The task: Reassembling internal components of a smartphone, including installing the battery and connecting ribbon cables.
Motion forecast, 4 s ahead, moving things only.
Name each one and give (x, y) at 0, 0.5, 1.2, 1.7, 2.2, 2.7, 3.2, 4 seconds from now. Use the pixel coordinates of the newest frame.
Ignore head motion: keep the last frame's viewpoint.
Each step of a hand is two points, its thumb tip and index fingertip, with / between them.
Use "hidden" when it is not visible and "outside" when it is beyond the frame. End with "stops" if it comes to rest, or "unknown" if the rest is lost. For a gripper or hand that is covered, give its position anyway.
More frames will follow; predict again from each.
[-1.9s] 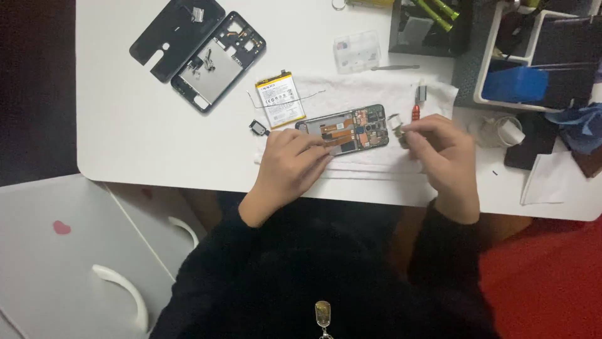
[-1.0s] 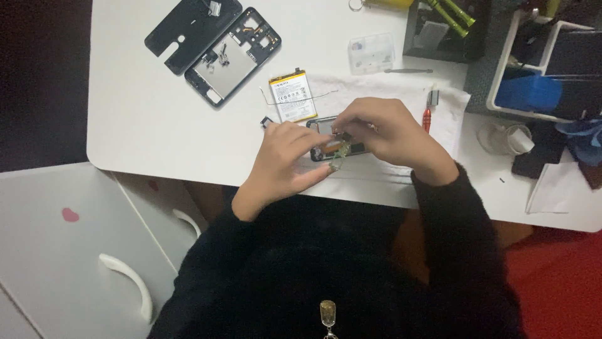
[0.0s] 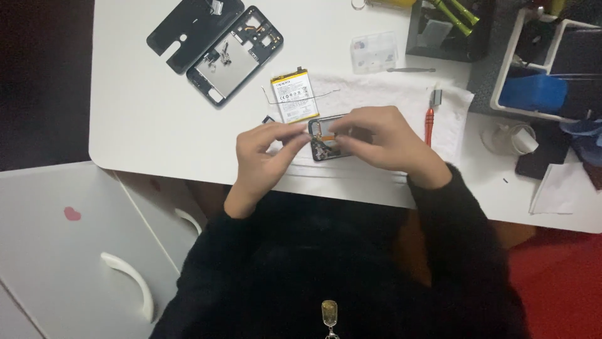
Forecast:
left hand: (309, 137)/(309, 129) (298, 122)/(299, 113) (309, 125)/(312, 117) (315, 133)/(318, 116) (319, 153)/(319, 123) (320, 155)/(317, 125) (317, 157)/(313, 129) (320, 162)/(314, 130)
right hand: (334, 137)/(325, 128) (330, 154)/(325, 145) (333, 158)/(331, 153) (336, 157)/(331, 153) (334, 156)/(332, 152) (334, 152)/(332, 150) (330, 148)/(330, 149) (329, 162)/(322, 154)

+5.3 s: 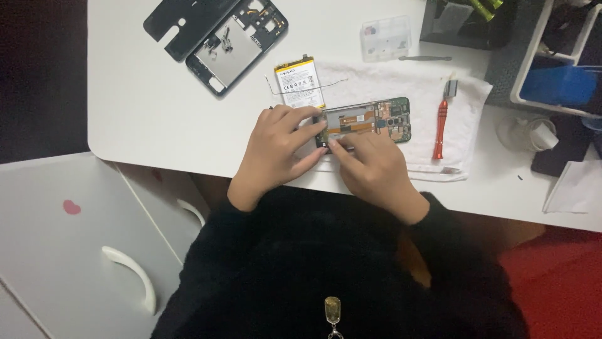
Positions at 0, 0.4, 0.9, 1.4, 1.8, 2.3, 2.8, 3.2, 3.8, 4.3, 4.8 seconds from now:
small silver camera module: (451, 88) (451, 88) (451, 88) (451, 88) (451, 88) (451, 88) (451, 88) (464, 109) (463, 109) (463, 110) hidden
left hand: (324, 148)/(328, 124) (326, 150)/(328, 128) (324, 149)/(326, 129) (325, 148)/(329, 124) (325, 148)/(329, 124) (332, 148)/(335, 124) (329, 136)/(330, 117) (277, 113)/(281, 105) (236, 96)/(240, 86) (221, 95)/(222, 88) (212, 93)/(215, 83)
right hand: (341, 154)/(329, 146) (337, 157)/(326, 148) (341, 149)/(335, 146) (401, 141)/(376, 130) (467, 132)/(465, 119) (436, 136)/(446, 141) (450, 121)/(460, 116) (456, 104)/(469, 94) (467, 97)/(462, 93) (455, 97)/(461, 101) (523, 110)/(521, 97)

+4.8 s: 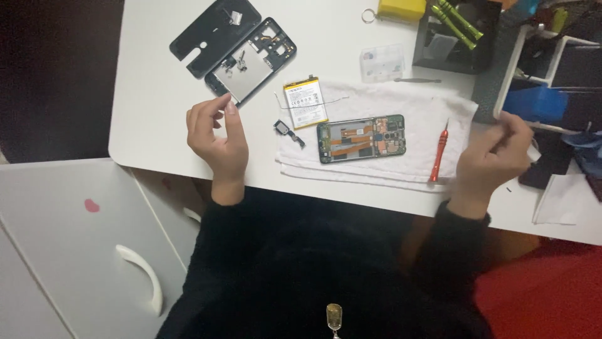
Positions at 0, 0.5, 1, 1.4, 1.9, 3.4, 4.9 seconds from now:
black speaker module: (288, 132) (288, 132) (288, 132) (288, 132) (290, 131) (326, 144) (323, 142)
left hand: (228, 106)/(231, 98) (236, 106)/(240, 99) (239, 107)/(243, 98) (294, 108)/(290, 84) (296, 139)/(275, 121) (331, 128)/(326, 124) (330, 162)/(326, 121)
right hand: (504, 127)/(502, 116) (459, 127)/(457, 119) (454, 125)/(457, 120) (450, 129)/(450, 121) (445, 130)/(448, 120) (442, 135)/(443, 125) (443, 137)/(443, 125)

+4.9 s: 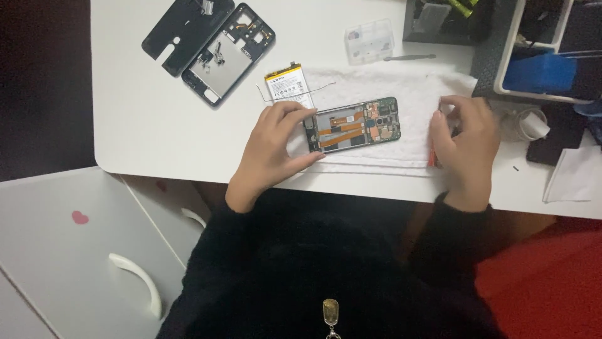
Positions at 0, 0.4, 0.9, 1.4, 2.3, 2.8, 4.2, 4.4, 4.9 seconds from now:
black speaker module: (311, 133) (314, 136) (313, 135) (314, 135) (318, 143) stops
white and yellow phone battery: (289, 89) (289, 89) (289, 89) (289, 89) (294, 92) (294, 95) (368, 125) (406, 105) (355, 137)
left hand: (320, 154)/(313, 111) (326, 156)/(318, 119) (321, 149)/(315, 124) (322, 150)/(314, 120) (299, 121)/(284, 80) (297, 122)/(291, 68) (339, 108)/(335, 74) (314, 123)/(312, 103) (351, 160)/(356, 117)
right hand: (441, 117)/(441, 103) (441, 117)/(442, 104) (441, 117)/(442, 103) (441, 116)/(441, 102) (440, 117)/(442, 103) (440, 116)/(441, 105) (392, 127)/(386, 118) (421, 117)/(425, 106) (368, 148)/(370, 133)

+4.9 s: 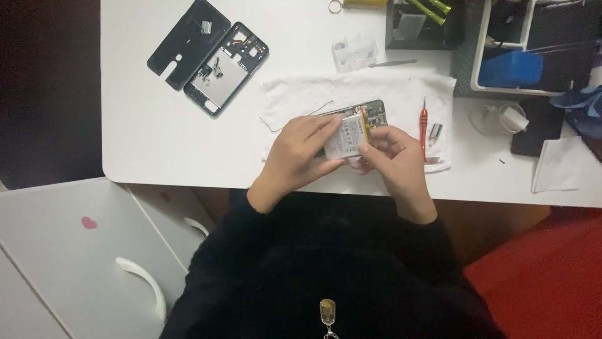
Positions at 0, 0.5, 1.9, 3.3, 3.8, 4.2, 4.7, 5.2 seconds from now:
white and yellow phone battery: (345, 136) (344, 135) (335, 132) (338, 130) (335, 128) stops
left hand: (343, 159)/(344, 117) (339, 155)/(340, 121) (335, 151)/(336, 125) (335, 147)/(337, 128) (336, 149)/(347, 137) (337, 150)/(346, 138) (287, 119)/(290, 104) (278, 130)/(272, 125)
right hand: (357, 145)/(359, 133) (399, 122)/(389, 115) (406, 119)/(394, 113) (367, 147)/(365, 147) (362, 130)/(386, 132) (362, 128)/(382, 132) (367, 118)/(386, 131) (372, 111)/(381, 128)

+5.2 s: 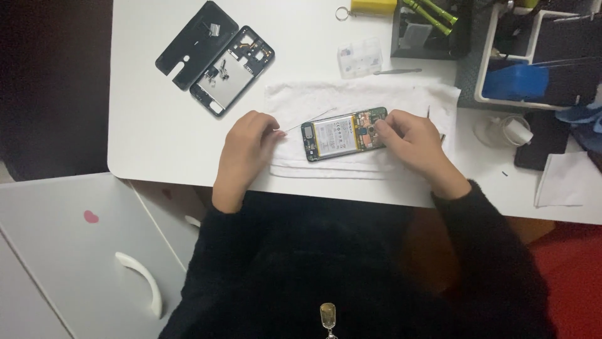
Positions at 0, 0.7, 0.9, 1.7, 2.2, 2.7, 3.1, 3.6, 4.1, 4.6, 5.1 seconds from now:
black speaker module: (309, 140) (305, 146) (302, 150) (289, 151) (277, 139) (268, 129) (258, 117) stops
thin antenna cable: (301, 124) (338, 150) (342, 151) (323, 169) (344, 158) (334, 159) (326, 162) stops
left hand: (283, 134)/(277, 129) (326, 153)/(322, 144) (333, 166)/(330, 155) (318, 165)/(317, 152) (318, 163)/(319, 114) (281, 146)/(272, 109) (299, 141)/(297, 137) (307, 138)/(309, 128) stops
right hand: (377, 119)/(385, 136) (365, 155)/(360, 147) (359, 146)/(345, 129) (323, 178)/(318, 175) (361, 149)/(356, 147) (352, 153)/(356, 158) (340, 161)/(346, 164) stops

